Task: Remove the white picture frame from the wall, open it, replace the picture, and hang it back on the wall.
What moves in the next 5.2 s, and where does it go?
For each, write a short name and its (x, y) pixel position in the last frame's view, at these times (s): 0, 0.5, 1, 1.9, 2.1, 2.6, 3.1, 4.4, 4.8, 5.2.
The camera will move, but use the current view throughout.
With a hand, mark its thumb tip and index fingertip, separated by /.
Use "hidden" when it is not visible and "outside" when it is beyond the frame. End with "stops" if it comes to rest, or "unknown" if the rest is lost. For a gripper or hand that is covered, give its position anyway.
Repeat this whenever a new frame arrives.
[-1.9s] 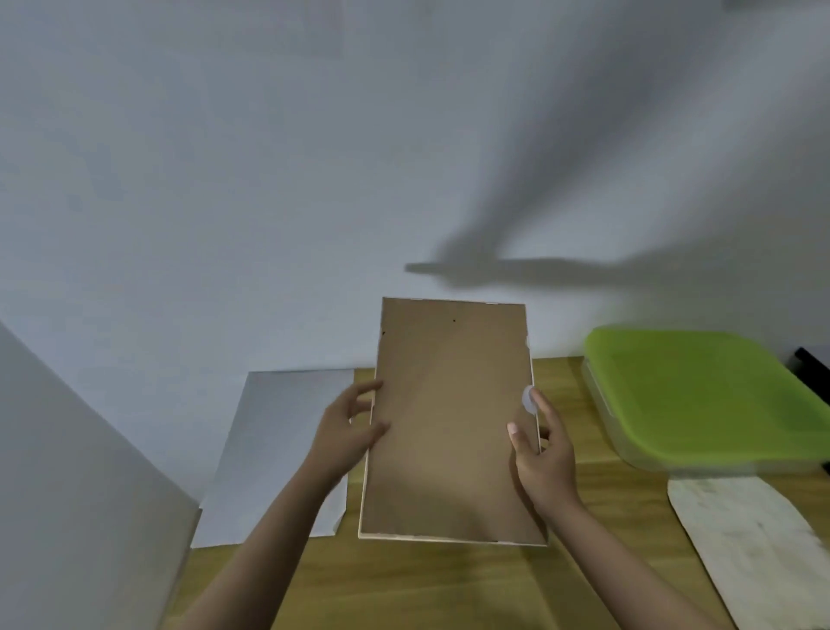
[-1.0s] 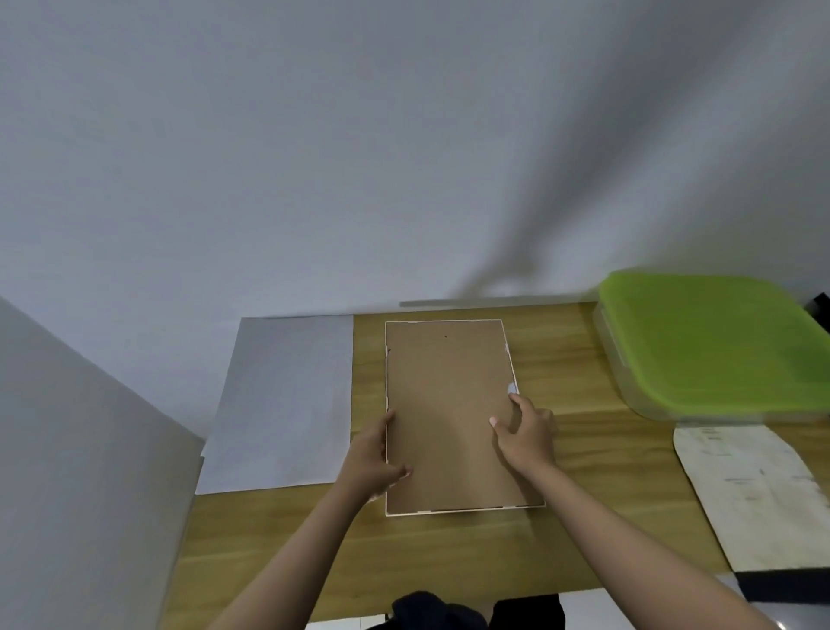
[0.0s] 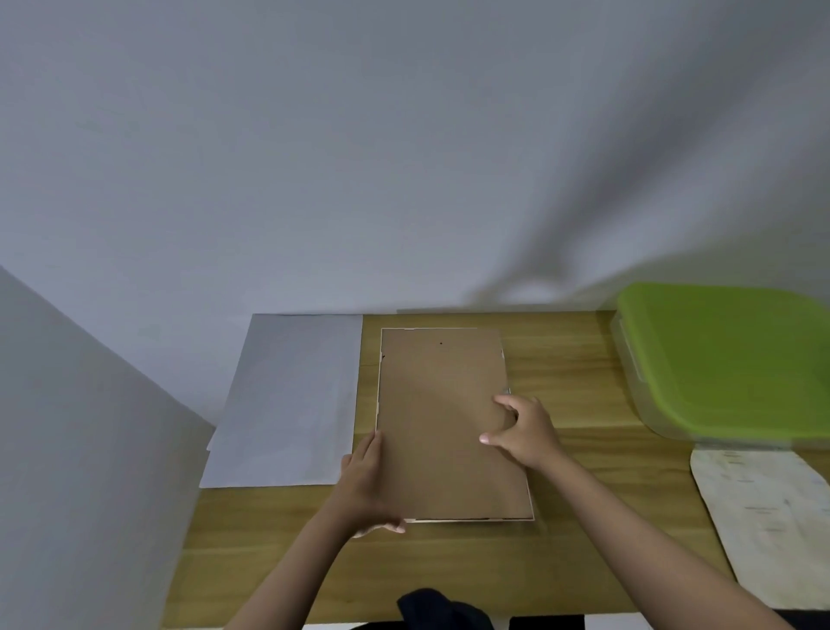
large white picture frame: (449, 421) (447, 419) (437, 420) (419, 414) stops
brown backing board: (449, 421) (460, 420) (468, 433) (528, 427) (581, 427) (586, 437) (579, 443) (571, 447) stops
left hand: (413, 524)/(373, 424) (416, 523)/(380, 422) (407, 513)/(394, 434) (466, 475)/(458, 442) (513, 478)/(508, 450) (541, 481)/(516, 450) (544, 491)/(516, 445) (388, 485)/(362, 459) (380, 486)/(355, 455) (387, 474)/(360, 449)
right hand: (477, 442)/(492, 400) (493, 436)/(501, 393) (510, 439)/(516, 399) (578, 415)/(583, 385) (630, 408)/(631, 377) (633, 417)/(627, 392) (623, 441)/(620, 423) (467, 447)/(471, 416) (454, 460)/(467, 427) (455, 460)/(466, 425)

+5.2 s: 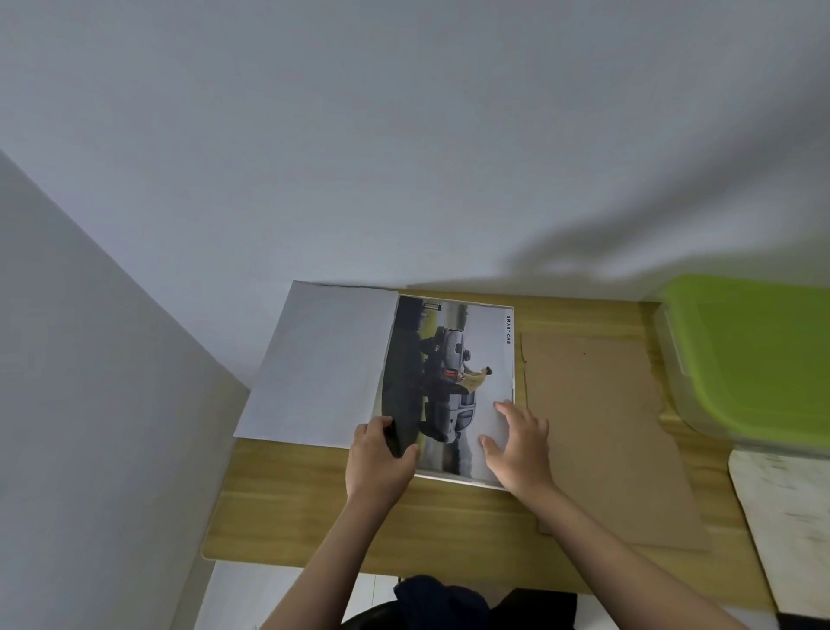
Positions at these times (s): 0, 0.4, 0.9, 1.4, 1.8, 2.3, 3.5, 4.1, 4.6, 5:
picture of a man and truck: (449, 386) (450, 387) (452, 386) (436, 405) (498, 425) outside outside outside (678, 472) (678, 472)
left hand: (416, 442)/(391, 417) (423, 431)/(401, 396) (418, 411)/(413, 369) (396, 409)/(401, 362) (401, 439)/(417, 402) (637, 452)/(629, 427) (748, 517)/(716, 458) (756, 502)/(719, 454) (459, 419)/(449, 396) (270, 411)/(257, 394)
right hand: (482, 437)/(496, 404) (481, 437)/(496, 405) (483, 432)/(497, 402) (491, 384)/(496, 366) (582, 361)/(591, 344) outside outside outside (573, 449)/(573, 432) (368, 403)/(365, 386)

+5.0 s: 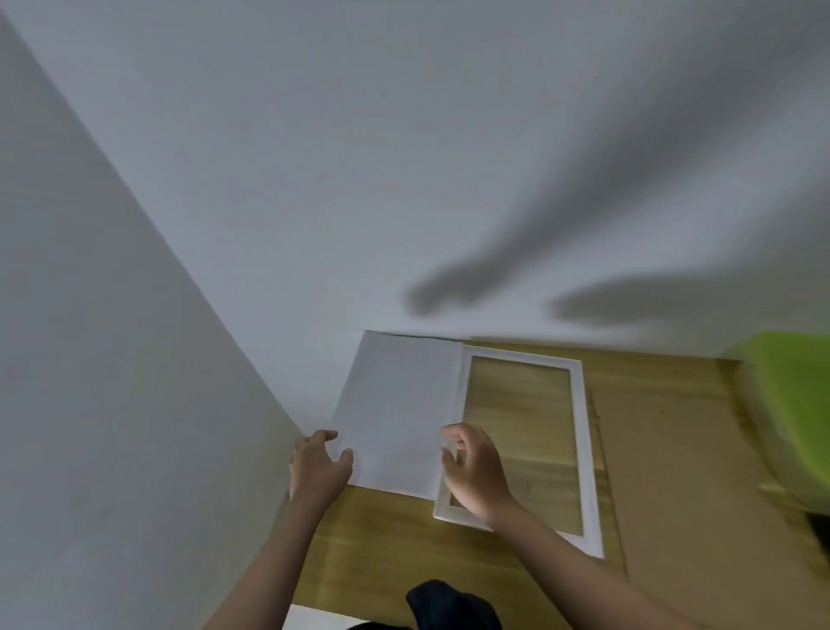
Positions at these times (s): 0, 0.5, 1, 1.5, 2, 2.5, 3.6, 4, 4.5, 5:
white Document Frame A4 sheet: (397, 410) (391, 407) (391, 402) (386, 365) (497, 424) (492, 426) (406, 411) (403, 409) (504, 427) (532, 435)
left hand: (349, 451)/(336, 435) (341, 457)/(336, 429) (330, 438)/(347, 402) (322, 422)/(333, 382) (442, 450)/(437, 419) (439, 451)/(434, 422) (347, 444)/(344, 430) (341, 437)/(342, 425) (449, 454)/(449, 439) (478, 469)/(477, 446)
right hand: (444, 448)/(441, 432) (421, 447)/(427, 420) (420, 451)/(427, 421) (435, 402)/(440, 379) (556, 451)/(555, 424) (548, 455)/(546, 428) (458, 432)/(454, 412) (452, 426)/(451, 406) (565, 453)/(563, 427) (592, 460)/(591, 435)

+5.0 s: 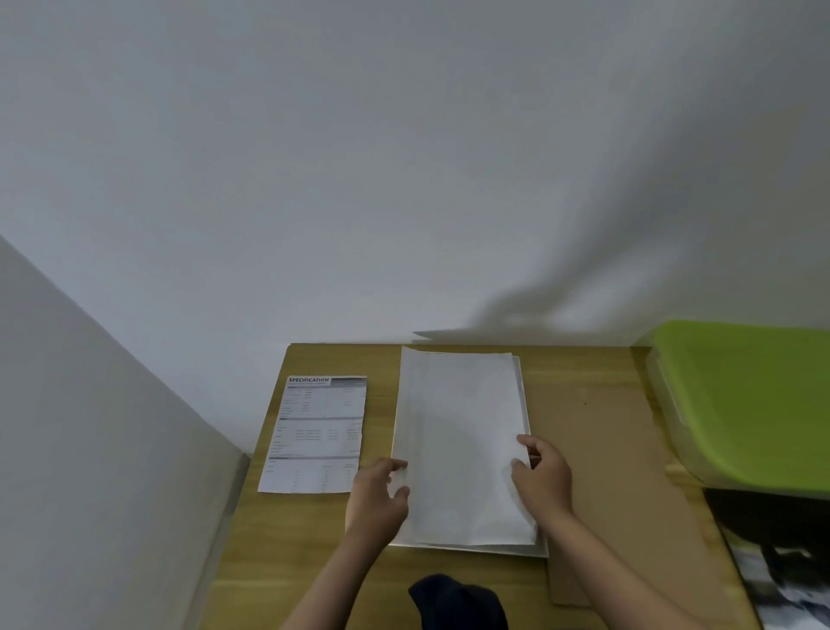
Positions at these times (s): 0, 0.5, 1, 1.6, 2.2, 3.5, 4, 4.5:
brown backing board: (610, 488) (610, 488) (610, 488) (610, 488) (611, 493) (467, 441) stops
left hand: (408, 485)/(407, 460) (411, 487)/(404, 459) (426, 476)/(419, 450) (563, 534)/(555, 519) (569, 581)/(562, 560) (398, 519)/(403, 500) (401, 516)/(397, 499) (396, 510)/(393, 497)
right hand: (518, 462)/(518, 437) (513, 472)/(524, 446) (525, 461)/(534, 435) (651, 530)/(665, 507) (652, 539)/(677, 507) (504, 482)/(517, 444) (501, 484)/(513, 444) (502, 483)/(516, 451)

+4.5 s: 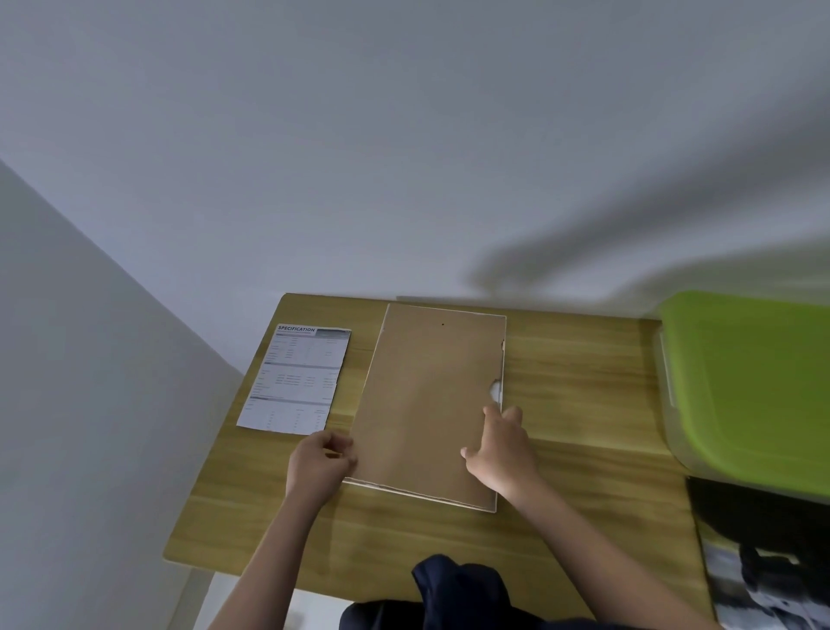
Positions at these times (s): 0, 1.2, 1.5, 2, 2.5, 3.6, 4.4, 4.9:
large white picture frame: (434, 400) (437, 400) (440, 388) (474, 397) (472, 406) (470, 327) (468, 307) (448, 307)
brown backing board: (434, 400) (438, 400) (442, 390) (478, 400) (479, 410) (480, 328) hidden hidden
left hand: (355, 458)/(353, 446) (360, 461)/(360, 432) (359, 470)/(358, 438) (381, 450)/(387, 417) (416, 335)/(413, 278) (405, 286)/(420, 219) (533, 234)/(580, 112) (509, 186)/(508, 71)
right hand: (463, 445)/(485, 416) (474, 442)/(490, 407) (477, 445)/(492, 404) (564, 326)/(567, 297) (556, 324)/(561, 294) (510, 295)/(524, 248) (449, 359)/(449, 322) (543, 359)/(556, 320)

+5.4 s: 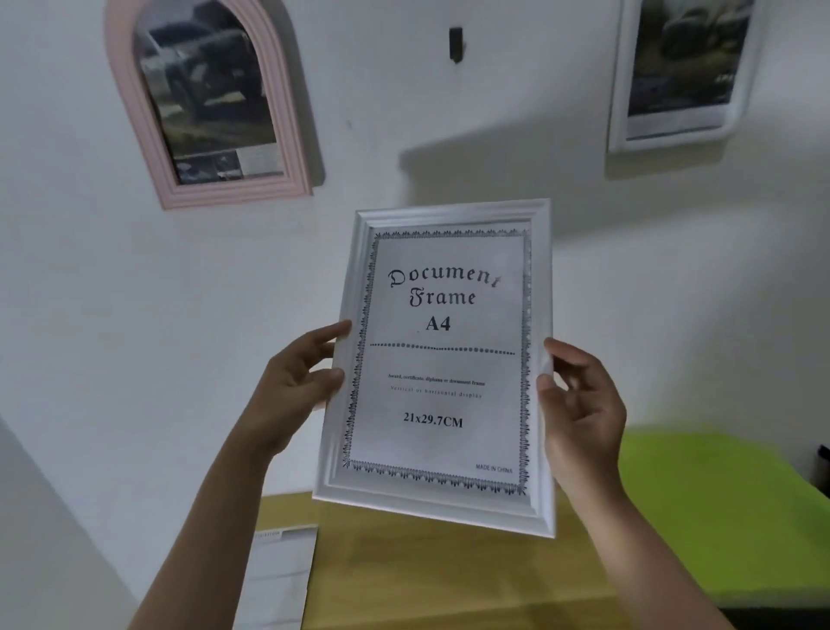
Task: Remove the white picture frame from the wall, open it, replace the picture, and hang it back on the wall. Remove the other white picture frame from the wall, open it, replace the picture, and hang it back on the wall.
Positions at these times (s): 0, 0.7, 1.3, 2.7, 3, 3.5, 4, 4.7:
large white picture frame: (441, 364) (467, 180) (469, 202) (463, 185) (461, 185) (453, 185) stops
white Document Frame A4 sheet: (441, 361) (467, 180) (468, 202) (463, 186) (461, 186) (453, 186) stops
left hand: (346, 376)/(350, 328) (382, 213)/(388, 162) (393, 236)/(397, 192) (396, 231)/(396, 186) (394, 229)/(394, 185) (391, 216)/(388, 173) (480, 174)/(479, 125) (632, 129)/(643, 86)
right hand: (539, 379)/(543, 350) (543, 193)/(550, 155) (536, 218)/(545, 179) (530, 204)/(536, 175) (526, 208)/(533, 174) (532, 212)/(544, 178) (601, 175)/(612, 141) (712, 124)/(728, 78)

